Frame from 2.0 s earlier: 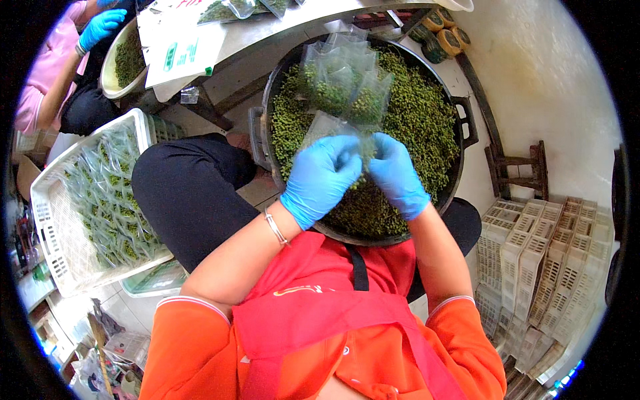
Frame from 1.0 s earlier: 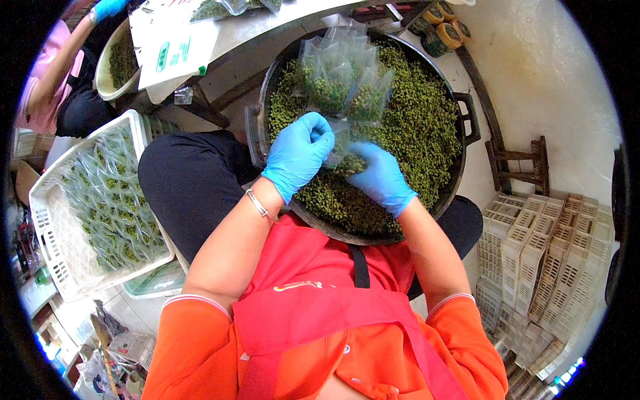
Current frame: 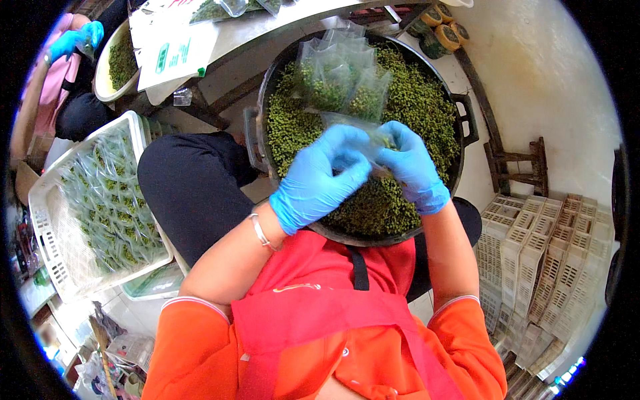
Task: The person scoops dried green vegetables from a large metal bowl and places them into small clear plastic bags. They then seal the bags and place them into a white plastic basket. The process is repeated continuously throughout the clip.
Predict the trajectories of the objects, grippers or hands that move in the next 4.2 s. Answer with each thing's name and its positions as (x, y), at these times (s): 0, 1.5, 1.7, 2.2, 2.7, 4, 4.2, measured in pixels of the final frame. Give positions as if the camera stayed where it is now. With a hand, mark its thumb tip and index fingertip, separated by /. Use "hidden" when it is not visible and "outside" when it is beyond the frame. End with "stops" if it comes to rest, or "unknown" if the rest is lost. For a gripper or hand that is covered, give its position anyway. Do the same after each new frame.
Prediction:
bunch of filled clear plastic bags: (342, 76) (342, 76) (342, 76) (342, 76) (342, 76) (353, 96) (354, 101)
small clear plastic bag: (366, 142) (360, 140) (358, 135) (359, 146) (352, 148) (364, 104) (366, 105)
left hand: (363, 165)/(357, 137) (353, 168)/(356, 142) (354, 165)/(356, 134) (354, 173)/(354, 137) (358, 168)/(360, 132) (350, 98)/(371, 74) (348, 87)/(349, 84)
right hand: (369, 152)/(373, 141) (396, 139)/(398, 122) (394, 148)/(408, 119) (404, 155)/(416, 133) (386, 166)/(374, 137) (398, 152)/(400, 133) (394, 160)/(394, 148)

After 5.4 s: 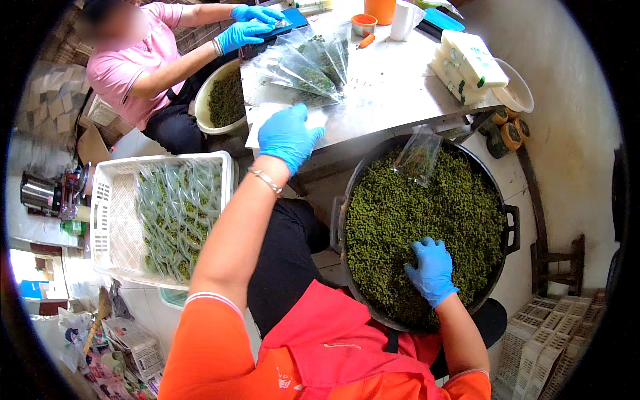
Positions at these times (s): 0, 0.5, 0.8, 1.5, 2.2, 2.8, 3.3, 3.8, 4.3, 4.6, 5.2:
small clear plastic bag: hidden (360, 132) (408, 214) (408, 233) (413, 236) (400, 221) (410, 243) (417, 236) (419, 220) (422, 244) (426, 236)
left hand: (321, 127)/(305, 121) (373, 155)/(359, 148) (402, 223)/(408, 216) (404, 226)/(401, 224) (411, 228)/(409, 223) (401, 204)/(399, 206) (406, 236)/(401, 234) (410, 231)/(409, 227) (426, 262)/(428, 251) (407, 251)/(424, 220) (410, 251)/(422, 223)
right hand: (406, 268)/(413, 247) (415, 247)/(428, 222) (407, 254)/(422, 225) (414, 264)/(418, 245) (416, 245)/(436, 221) (403, 276)/(425, 233) (426, 274)/(424, 251) (419, 246)/(439, 227) (422, 236)/(428, 232) (423, 247)/(426, 230) (418, 263)/(413, 243)

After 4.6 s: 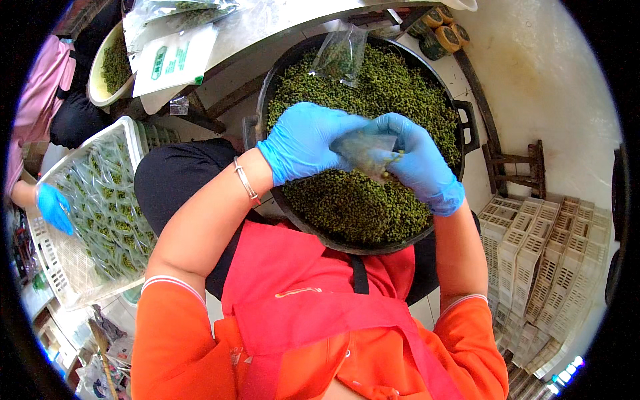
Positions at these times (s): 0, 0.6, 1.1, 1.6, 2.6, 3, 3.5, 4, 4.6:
small clear plastic bag: (366, 152) (369, 142) (360, 139) (336, 68) stops
small clear plastic bag: hidden hidden hidden hidden (332, 118) (330, 135) (347, 147) (352, 137) (356, 142)
left hand: (349, 163)/(362, 123) (353, 163)/(360, 127) (344, 157)/(352, 128) (224, 46)/(204, 45) (326, 109)/(323, 105) (327, 124)/(324, 121) (337, 138)/(334, 133) (345, 133)/(341, 127) (351, 126)/(351, 125)
right hand: (367, 155)/(367, 135) (365, 175)/(354, 152) (362, 162)/(351, 147) (364, 77)/(355, 69) (329, 197)/(324, 156) (343, 180)/(337, 145) (361, 164)/(360, 138) (362, 148)/(382, 115) (361, 140)/(363, 131)

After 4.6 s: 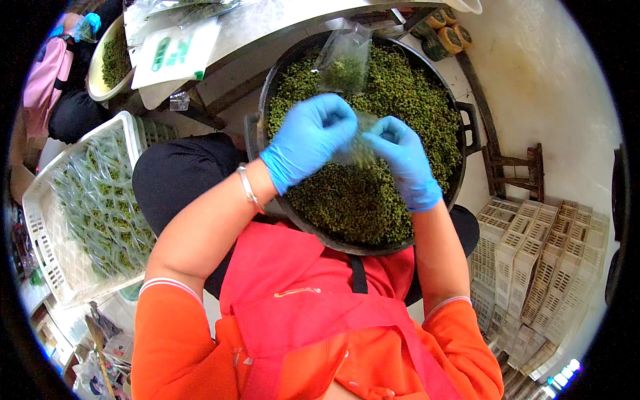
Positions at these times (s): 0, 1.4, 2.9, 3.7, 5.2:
small clear plastic bag: (358, 142) (349, 112) (367, 103) (336, 77) (336, 77)
small clear plastic bag: hidden hidden hidden (289, 49) (344, 136)
left hand: (354, 126)/(354, 124) (363, 143)/(364, 127) (326, 98)/(309, 50) (311, 73)/(291, 79) (333, 130)/(333, 123)
right hand: (364, 140)/(365, 131) (367, 137)/(363, 126) (376, 115)/(364, 106) (345, 118)/(340, 111) (363, 180)/(369, 141)

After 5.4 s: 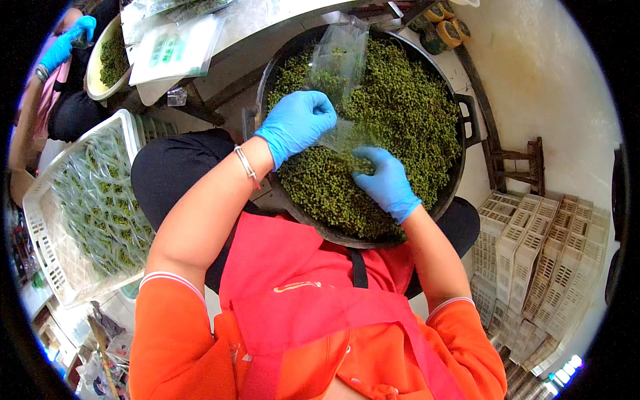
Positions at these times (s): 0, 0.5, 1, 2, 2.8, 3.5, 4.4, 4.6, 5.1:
small clear plastic bag: (343, 136) (352, 143) (357, 143) (354, 130) (353, 123) (342, 98) (358, 124) (360, 133) (354, 115)
left hand: (335, 117)/(327, 118) (345, 136)/(341, 131) (350, 132)/(350, 122) (347, 120)/(343, 115) (348, 150)/(360, 117) (326, 126)/(332, 98) (343, 144)/(355, 113) (342, 144)/(356, 117) (348, 142)/(352, 109)
right hand: (356, 174)/(356, 150) (366, 149)/(368, 130) (365, 149)/(378, 136) (367, 130)/(360, 121) (383, 127)/(383, 107) (355, 167)/(360, 151) (367, 156)/(358, 132) (362, 158)/(351, 138) (385, 152)/(384, 115)

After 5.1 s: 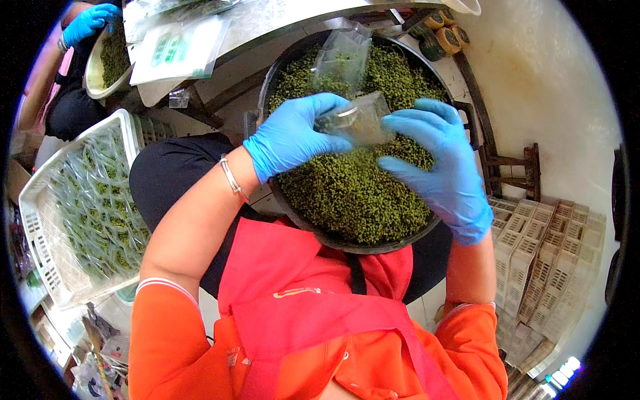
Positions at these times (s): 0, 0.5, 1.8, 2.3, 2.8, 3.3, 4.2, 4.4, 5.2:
small clear plastic bag: (356, 121) (362, 145) (363, 99) stops
small clear plastic bag: hidden hidden (329, 84) (350, 98) (346, 136) (329, 151) (350, 148) (358, 159) (362, 151)
left hand: (351, 149)/(355, 116) (348, 171)/(354, 133) (347, 107)/(340, 91) (341, 104)/(333, 102) (341, 128)/(336, 125) (335, 134)/(331, 134) (346, 131)/(346, 126) (356, 143)/(355, 139) (363, 156)/(356, 149)
right hand: (388, 160)/(388, 123) (359, 157)/(345, 147) (356, 108)/(342, 85) (334, 181)/(333, 148) (354, 189)/(353, 157) (347, 189)/(349, 160) (365, 149)/(382, 121) (358, 152)/(362, 141) (383, 156)/(385, 142)

